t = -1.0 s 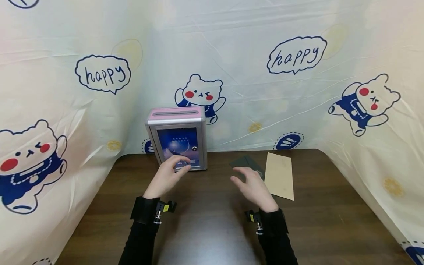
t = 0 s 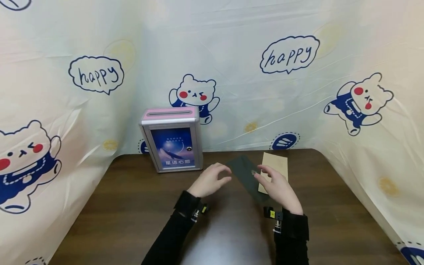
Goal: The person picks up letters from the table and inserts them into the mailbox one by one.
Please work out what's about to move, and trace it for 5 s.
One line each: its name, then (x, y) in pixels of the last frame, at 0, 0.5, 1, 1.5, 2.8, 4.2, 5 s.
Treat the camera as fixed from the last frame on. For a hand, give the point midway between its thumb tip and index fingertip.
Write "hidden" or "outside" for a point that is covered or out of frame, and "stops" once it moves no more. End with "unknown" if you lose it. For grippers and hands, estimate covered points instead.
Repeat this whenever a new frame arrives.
black envelope with gold emblem: (250, 177) (250, 177) (253, 175) (249, 173) (210, 169) (201, 155) (177, 150)
left hand: (230, 177) (238, 162) (235, 167) (227, 166) (196, 157) (205, 164) (200, 159)
right hand: (256, 171) (262, 170) (264, 172) (259, 172) (231, 183) (230, 167) (225, 169)

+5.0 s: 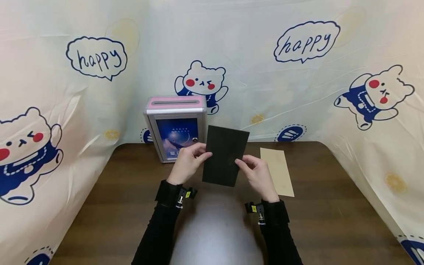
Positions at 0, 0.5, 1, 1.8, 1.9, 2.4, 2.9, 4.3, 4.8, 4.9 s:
black envelope with gold emblem: (225, 156) (211, 126) (181, 63) (175, 84) (174, 87) (173, 91) (173, 98) hidden hidden hidden
left hand: (208, 153) (192, 127) (161, 62) (155, 76) (154, 75) (152, 75) (156, 92) (161, 99) (162, 113) (166, 117)
right hand: (235, 163) (225, 132) (197, 68) (188, 86) (188, 89) (188, 97) (186, 96) (212, 110) (239, 142) (244, 147)

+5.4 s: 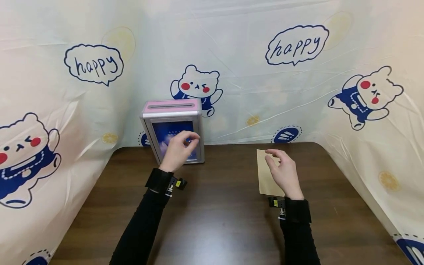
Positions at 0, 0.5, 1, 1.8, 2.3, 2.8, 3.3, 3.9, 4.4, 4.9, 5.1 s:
tan kraft envelope: (270, 173) (270, 173) (270, 173) (272, 168) (270, 169) (268, 164) (268, 158) (263, 153) (255, 153) (241, 156) (239, 155)
left hand: (196, 140) (237, 146) (256, 151) (257, 157) (256, 159) (253, 153) (255, 151) (245, 160) (238, 165) (231, 166) (228, 165)
right hand: (266, 155) (272, 156) (276, 156) (278, 159) (277, 170) (274, 174) (271, 172) (268, 168) (264, 170) (258, 170) (255, 169)

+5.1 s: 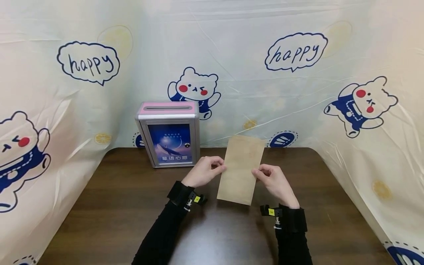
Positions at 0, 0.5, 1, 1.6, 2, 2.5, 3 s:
tan kraft envelope: (240, 169) (219, 130) (182, 67) (166, 80) (166, 94) (168, 96) (167, 101)
left hand: (225, 170) (200, 135) (159, 71) (147, 78) (149, 92) (149, 79) (154, 94)
right hand: (252, 174) (232, 135) (195, 73) (179, 81) (178, 97) (181, 104) (178, 97)

